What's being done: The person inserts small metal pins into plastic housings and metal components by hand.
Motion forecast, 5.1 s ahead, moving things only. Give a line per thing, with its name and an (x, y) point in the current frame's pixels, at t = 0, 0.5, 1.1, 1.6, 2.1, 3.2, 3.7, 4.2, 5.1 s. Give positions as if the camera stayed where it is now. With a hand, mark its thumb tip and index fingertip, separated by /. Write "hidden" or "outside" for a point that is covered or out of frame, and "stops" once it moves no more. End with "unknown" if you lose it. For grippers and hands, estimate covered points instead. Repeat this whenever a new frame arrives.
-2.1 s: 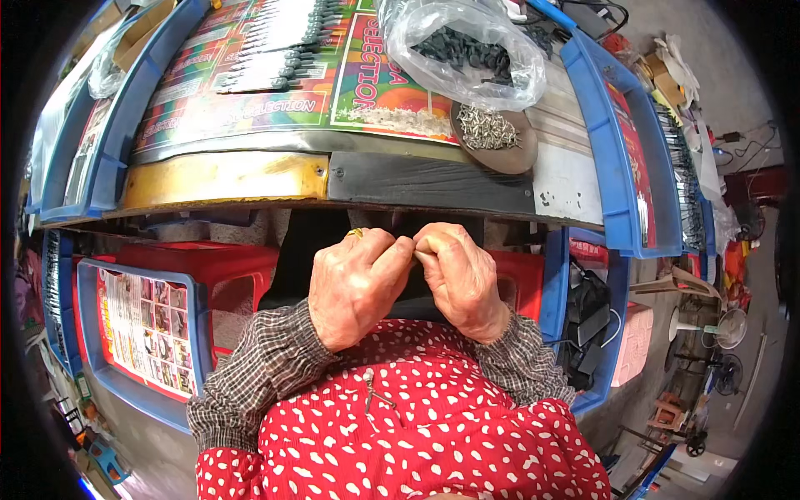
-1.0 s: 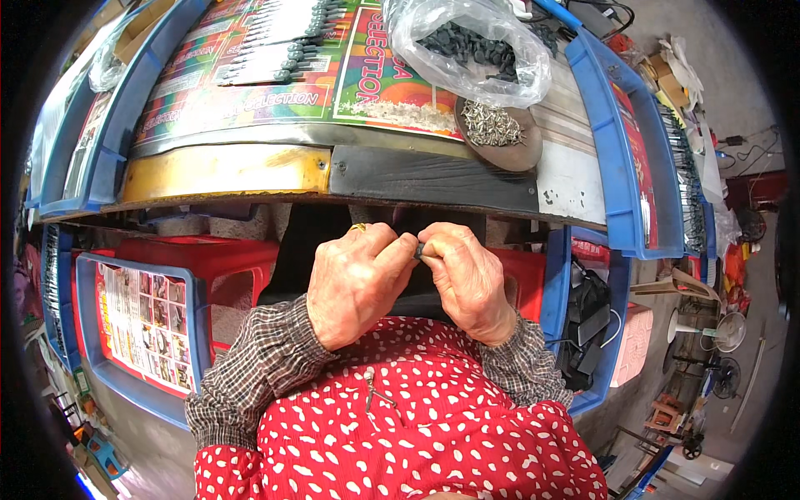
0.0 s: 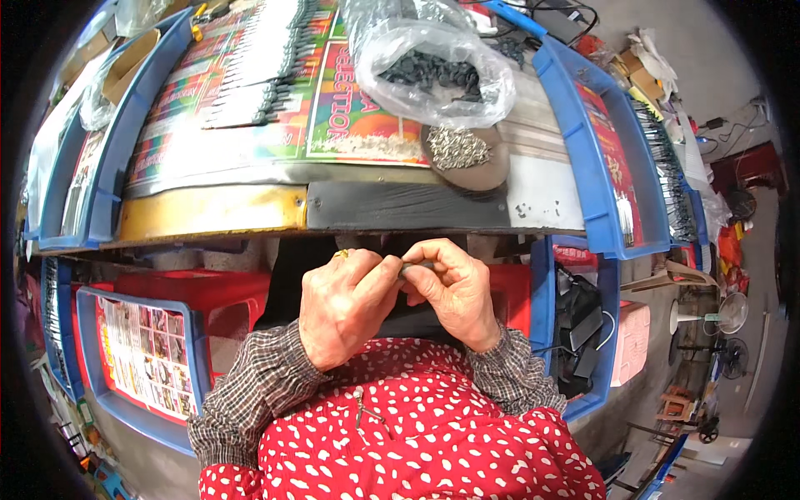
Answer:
metal compass assembly with dark plastic head: (408, 267) (392, 254) (396, 255) (402, 270) (403, 277) (397, 279) stops
left hand: (388, 283)/(394, 264) (375, 271)/(380, 248) (380, 269)/(385, 247) (386, 286)/(393, 261) (390, 292)/(395, 272) (386, 287)/(392, 269) stops
right hand: (405, 269)/(405, 257) (474, 187)/(488, 164) (472, 196)/(483, 173) (425, 258)/(434, 246) (409, 275)/(417, 263) (403, 279)/(406, 264) (402, 279)/(410, 268) (399, 270)/(393, 283) (397, 266)/(389, 282)

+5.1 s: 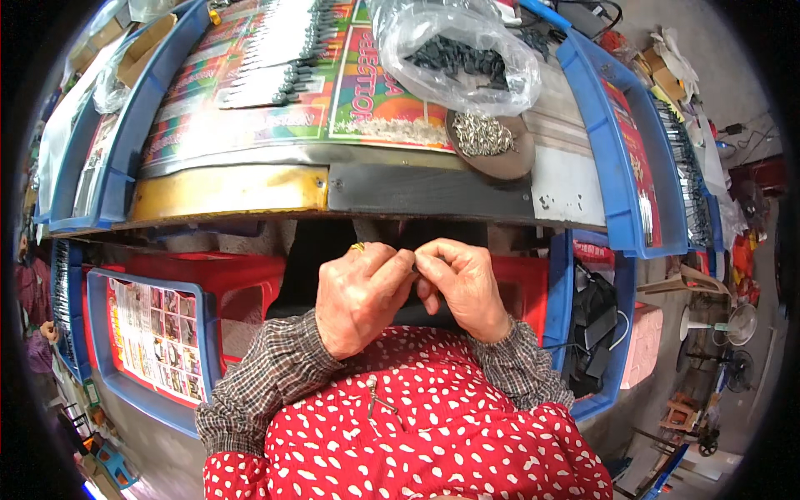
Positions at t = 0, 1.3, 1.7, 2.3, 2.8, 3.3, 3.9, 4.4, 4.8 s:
metal compass assembly with dark plastic head: (415, 266) (283, 75) (294, 71) hidden hidden hidden hidden hidden hidden
left hand: (401, 276)/(411, 259) (281, 79)/(293, 65) (283, 77)/(298, 63) (140, 123)/(145, 114) (114, 160)/(111, 162) (97, 176)/(96, 176) (92, 176)/(91, 173) (93, 146)/(92, 141) (125, 142)/(125, 117)
right hand: (419, 254)/(409, 271) (454, 218)/(450, 211) (458, 216)/(453, 209) (465, 209)/(460, 205) (463, 212)/(459, 212) (498, 231)/(501, 227) (643, 189)/(638, 185) (626, 202)/(623, 190) (628, 209)/(633, 205)

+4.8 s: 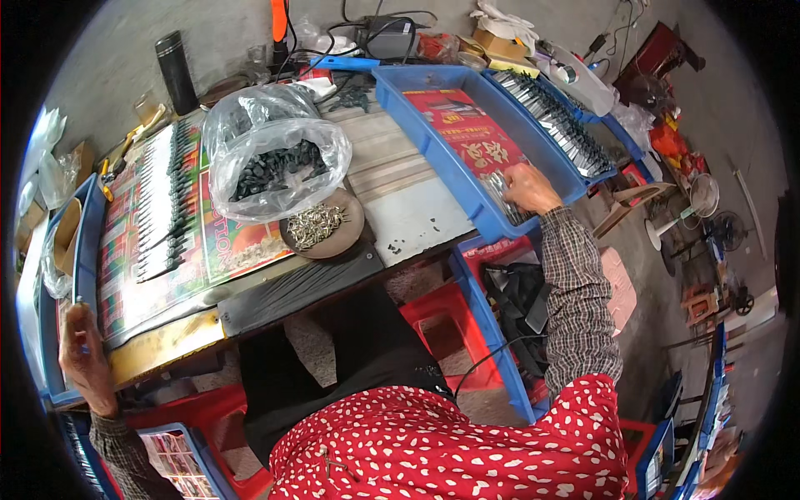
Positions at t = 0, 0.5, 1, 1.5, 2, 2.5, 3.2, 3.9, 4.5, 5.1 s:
metal compass leg with wide flat plate: hidden (182, 324) (287, 352) (300, 349) (305, 346) (307, 347) (308, 362) (289, 335) (267, 334) (264, 335)
slim metal compass leg: (504, 182) (502, 192) (358, 308) (313, 343) (310, 344) (312, 345) (313, 362) (293, 336) (269, 335) (267, 337)
left hand: (84, 323)/(75, 303) (182, 336)/(181, 329) (287, 340)/(285, 329) (298, 344)/(302, 336) (301, 347)/(307, 337) (304, 347)/(309, 340) (307, 356)/(312, 351) (299, 337)/(287, 323) (268, 346)/(260, 328) (268, 346)/(258, 330)
right hand: (507, 192)/(512, 184) (495, 182)/(501, 182) (351, 319)/(344, 306) (313, 358)/(293, 315) (314, 361)/(294, 316) (315, 360)/(295, 316) (317, 351)/(297, 320) (306, 318)/(302, 304) (303, 167)/(311, 159) (319, 166)/(318, 160)

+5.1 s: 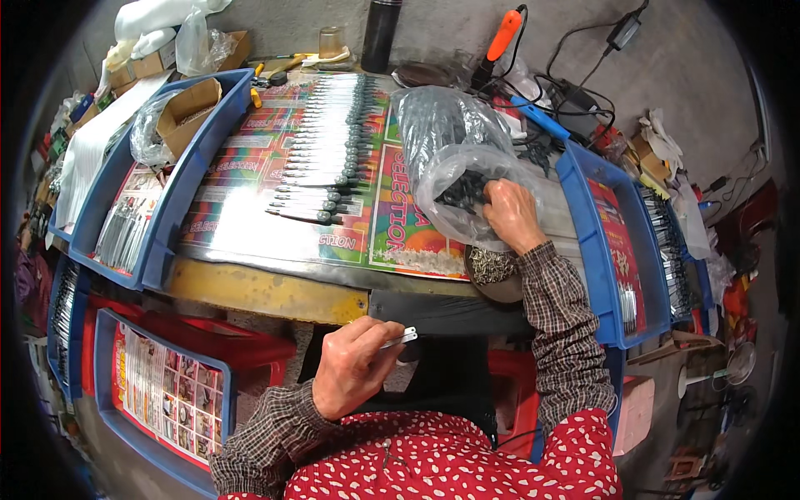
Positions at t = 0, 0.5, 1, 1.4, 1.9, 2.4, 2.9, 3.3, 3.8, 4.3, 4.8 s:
metal compass leg with wide flat plate: (400, 337) (405, 349) (427, 367) (427, 370) (429, 379) (420, 382) (416, 390) (418, 392) (419, 385) (411, 367) (410, 364)
slim metal compass leg: (402, 340) (407, 352) (429, 370) (429, 373) (431, 381) (421, 383) (416, 392) (418, 393) (419, 386) (411, 369) (404, 360)
dark plastic housing with stem: hidden (491, 281) (465, 350) (455, 359) (445, 367) (435, 376) (431, 383) (431, 388) (432, 381) (433, 361) (421, 354)
left hand: (394, 347)/(400, 331) (401, 356)/(408, 340) (424, 373)/(430, 358) (422, 378)/(430, 363) (421, 385)/(431, 371) (415, 386)/(425, 370) (416, 393)/(421, 379) (414, 396)/(421, 382) (417, 388)/(422, 373) (415, 370)/(422, 355) (403, 364)/(409, 348)
right hand: (491, 202)/(491, 196) (493, 285)/(489, 268) (467, 354)/(463, 340) (457, 364)/(453, 349) (448, 371)/(444, 356) (434, 381)/(430, 364) (436, 387)/(430, 374) (435, 391)/(429, 379) (436, 386)/(430, 372) (499, 309)/(507, 294) (488, 300)/(505, 276)

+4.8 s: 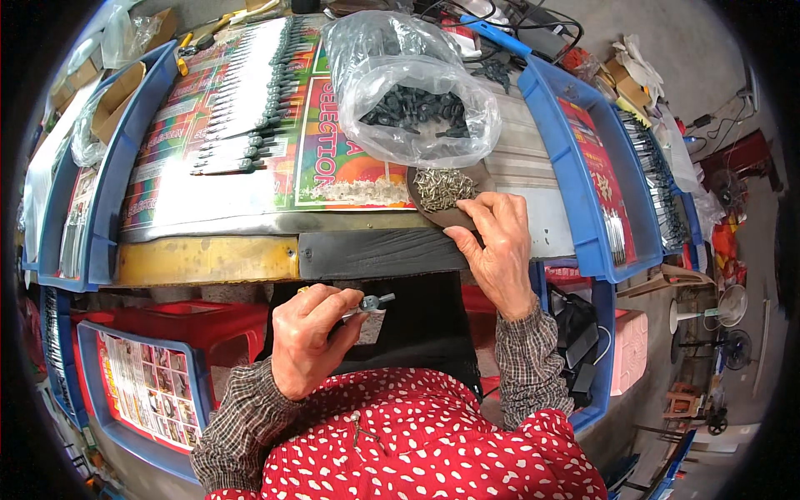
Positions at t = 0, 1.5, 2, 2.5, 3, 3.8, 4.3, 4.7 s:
slim metal compass leg: (354, 311) hidden hidden hidden hidden (362, 315) (365, 328) hidden
dark plastic housing with stem: (372, 302) (384, 320) (390, 318) (396, 315) (379, 303) (381, 305) (384, 314) (384, 317)
left hand: (355, 315)/(357, 296) (368, 333)/(372, 314) (369, 334)/(375, 318) (380, 328)/(388, 308) (360, 318)/(365, 298) (361, 323)/(362, 302) (371, 332)/(371, 312) (371, 332)/(372, 314)
right hand: (447, 232)/(464, 203) (399, 323)/(398, 310) (392, 327)/(393, 313) (400, 310)/(396, 306) (448, 229)/(468, 196) (461, 233)/(469, 224) (397, 319)/(404, 310) (392, 319)/(397, 313)

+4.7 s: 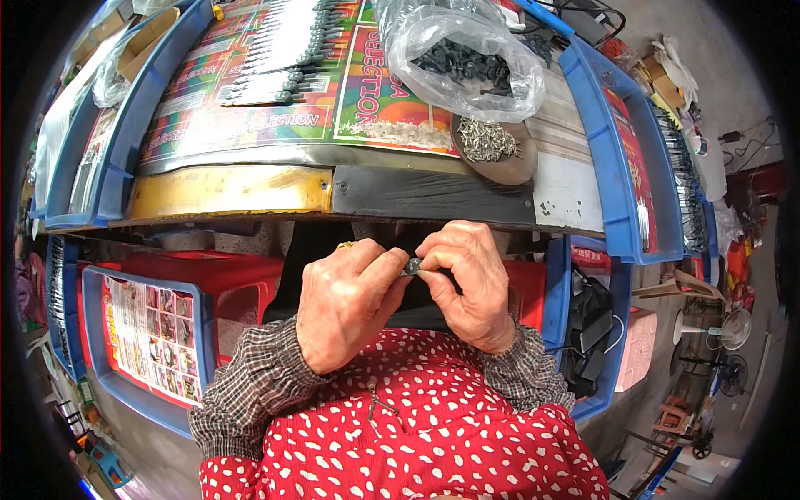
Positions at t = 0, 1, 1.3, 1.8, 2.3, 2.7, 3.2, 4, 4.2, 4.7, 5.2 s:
dark plastic housing with stem: (414, 265) (297, 101) (294, 76) (299, 75) hidden hidden hidden hidden hidden hidden hidden
left hand: (397, 281)/(403, 261) (275, 119)/(281, 104) (265, 93)/(277, 74) (280, 82)/(294, 66) (281, 80)/(295, 66) (212, 121)/(222, 104) (109, 155)/(113, 142) (94, 160)/(100, 149) (91, 162)/(95, 155) (85, 139)/(87, 119) (171, 141)/(182, 119)
right hand: (422, 268)/(429, 262) (453, 213)/(455, 200) (448, 212)/(451, 202) (443, 213)/(447, 204) (443, 213)/(445, 204) (454, 213)/(453, 205) (456, 206)/(453, 199) (495, 217)/(498, 209) (561, 214)/(568, 208) (637, 204)/(634, 198) (619, 203)/(617, 189)

